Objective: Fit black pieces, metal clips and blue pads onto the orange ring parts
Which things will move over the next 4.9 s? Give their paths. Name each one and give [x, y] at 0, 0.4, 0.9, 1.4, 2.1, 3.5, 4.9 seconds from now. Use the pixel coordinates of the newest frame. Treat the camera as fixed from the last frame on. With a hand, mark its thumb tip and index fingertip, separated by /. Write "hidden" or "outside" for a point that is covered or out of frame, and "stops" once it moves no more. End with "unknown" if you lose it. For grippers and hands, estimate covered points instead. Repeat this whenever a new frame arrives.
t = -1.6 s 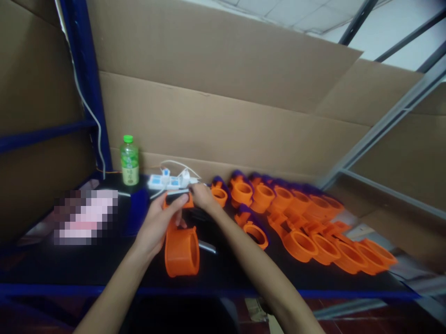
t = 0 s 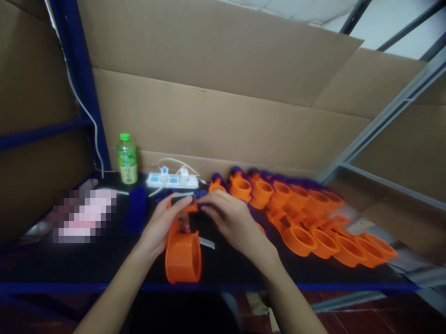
orange ring part: [183, 250] [182, 250] [176, 253] [177, 259] [187, 268] [177, 232] [191, 227]
small blue cap: [200, 196] [200, 199] [201, 198] [196, 208] [199, 209] [159, 188] [176, 220]
blue pad: hidden hidden hidden hidden hidden [161, 171] [203, 227]
left hand: [193, 197]/[191, 200] [192, 197]/[190, 199] [187, 190]/[190, 205] [194, 198]/[194, 207] [197, 199]/[199, 204] [164, 183]/[163, 180] [193, 225]/[177, 194]
right hand: [206, 205]/[198, 205] [209, 212]/[196, 207] [201, 207]/[201, 186] [205, 216]/[197, 198] [203, 219]/[198, 200] [180, 179]/[175, 171] [205, 213]/[204, 205]

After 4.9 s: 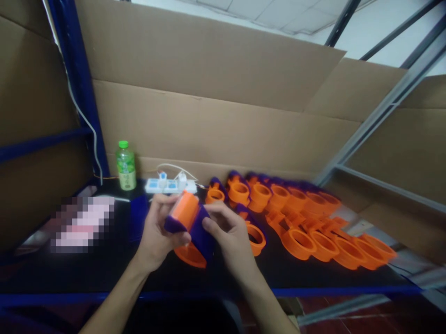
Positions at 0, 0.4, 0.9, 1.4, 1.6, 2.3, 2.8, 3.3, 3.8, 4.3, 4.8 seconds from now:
orange ring part: [188, 232] [187, 236] [192, 235] [230, 223] [288, 223] [275, 238] stops
orange ring part: [298, 242] [298, 242] [298, 242] [298, 242] [298, 242] [299, 242] [276, 211] [184, 233] [181, 237] [191, 256] [186, 258]
metal clip strip: hidden hidden hidden hidden hidden hidden hidden hidden [201, 245] [229, 225] [226, 228]
small blue cap: [174, 225] [173, 236] [177, 235] [210, 192] [270, 192] [257, 212] stops
blue pad: [201, 232] [200, 244] [203, 242] [227, 198] [286, 202] [268, 220] stops
left hand: [190, 230]/[175, 200] [190, 250]/[176, 210] [194, 247]/[180, 207] [187, 202]/[167, 181] [186, 200]/[176, 185] [195, 206]/[195, 201] [208, 223]/[210, 206] [184, 205]/[182, 206] [176, 196]/[173, 207] [202, 212]/[206, 219] [198, 212]/[208, 208]
right hand: [202, 217]/[201, 210] [204, 224]/[205, 215] [206, 218]/[201, 210] [231, 237]/[248, 208] [279, 227]/[296, 208] [294, 237]/[294, 228] [288, 238]/[288, 225] [208, 248]/[202, 242] [208, 245]/[207, 250] [231, 227]/[230, 229] [230, 223]/[229, 227]

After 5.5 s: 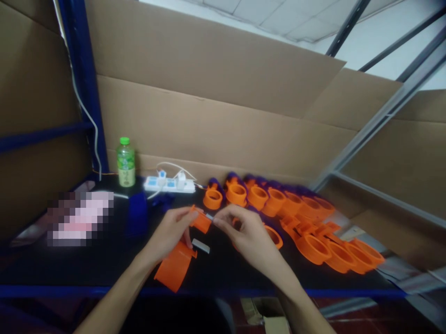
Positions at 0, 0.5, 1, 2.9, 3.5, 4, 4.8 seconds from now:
orange ring part: [176, 262] [179, 255] [190, 240] [177, 240] [180, 243] [176, 249] [177, 257]
metal clip strip: [206, 215] [197, 204] [182, 195] hidden hidden hidden [183, 196]
small blue cap: hidden hidden hidden hidden [183, 198] [187, 200] [193, 209]
black plastic piece: hidden hidden [207, 219] [172, 192] hidden hidden [182, 203]
left hand: [198, 209]/[203, 216] [193, 202]/[194, 210] [188, 200]/[188, 198] [170, 188]/[175, 193] [178, 191]/[176, 198] [182, 194]/[178, 206] [185, 206]/[187, 206]
right hand: [215, 215]/[216, 222] [204, 195]/[199, 203] [215, 226]/[212, 224] unknown

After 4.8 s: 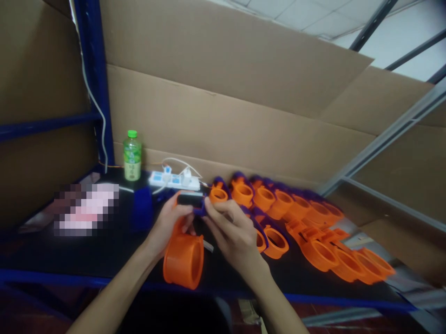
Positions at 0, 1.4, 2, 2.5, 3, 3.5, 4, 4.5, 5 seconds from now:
orange ring part: [183, 255] [186, 276] [198, 242] [186, 267] [187, 242] [195, 231] [198, 232] [197, 233] [204, 229]
metal clip strip: [191, 194] [198, 202] hidden hidden hidden hidden hidden hidden hidden
small blue cap: [201, 208] [203, 220] [193, 196] [192, 215] [170, 196] [169, 194] [173, 194] [175, 202] [193, 238]
blue pad: hidden hidden hidden hidden hidden [195, 199] [198, 202] [202, 209] [219, 233]
black plastic piece: [190, 200] [195, 209] hidden hidden hidden hidden hidden hidden hidden
left hand: [193, 204]/[195, 204] [200, 219]/[209, 211] [188, 193]/[192, 187] [201, 204]/[210, 196] [167, 183]/[179, 178] [173, 186]/[173, 177] [181, 189]/[177, 177] [195, 201]/[181, 175] [216, 248]/[204, 185]
right hand: [209, 217]/[202, 199] [214, 230]/[210, 210] [234, 215]/[229, 207] unknown

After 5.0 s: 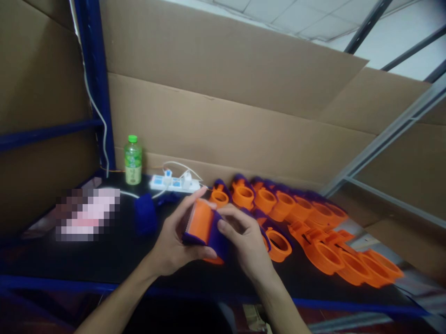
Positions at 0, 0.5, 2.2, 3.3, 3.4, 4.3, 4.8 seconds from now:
orange ring part: [204, 232] [205, 233] [301, 247] stops
orange ring part: [324, 256] [324, 256] hidden [206, 247] [205, 249] [206, 258] [193, 263]
small blue cap: [193, 241] [195, 244] [280, 222] stops
blue pad: [218, 237] [218, 240] [294, 230] stops
left hand: [216, 252]/[203, 189] [218, 255]/[208, 193] [206, 211]/[209, 204] [201, 202]/[201, 197] [203, 203]/[203, 200] [207, 210]/[208, 206] [200, 210]/[208, 214]

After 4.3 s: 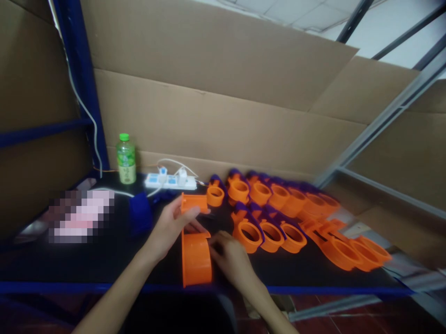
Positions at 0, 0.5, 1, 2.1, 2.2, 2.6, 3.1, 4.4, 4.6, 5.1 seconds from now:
orange ring part: [196, 252] [183, 258] [180, 263] [182, 269] [183, 270] [186, 272] [189, 261] [184, 252] [181, 252] [170, 237]
metal clip strip: hidden [215, 222] [223, 221] [219, 225] [217, 225] [208, 218] [200, 206] [187, 197] [186, 196] [167, 186]
black plastic piece: hidden hidden hidden hidden hidden hidden hidden [188, 203] [187, 202] [167, 193]
left hand: [200, 205]/[202, 201] [193, 206]/[202, 209] [201, 215]/[207, 216] [213, 226]/[207, 225] [215, 230]/[207, 226] [215, 236]/[206, 229] [204, 212]/[200, 210] [197, 200]/[194, 200] [188, 195]/[189, 199] [161, 186]/[168, 199]
right hand: [211, 243]/[208, 246] [224, 223]/[223, 230] [231, 218]/[232, 228] [229, 223]/[232, 233] [226, 223]/[230, 232] [215, 215]/[217, 222] [208, 194]/[207, 203] [201, 207]/[192, 197] [196, 206]/[185, 193] [184, 189]/[177, 184]

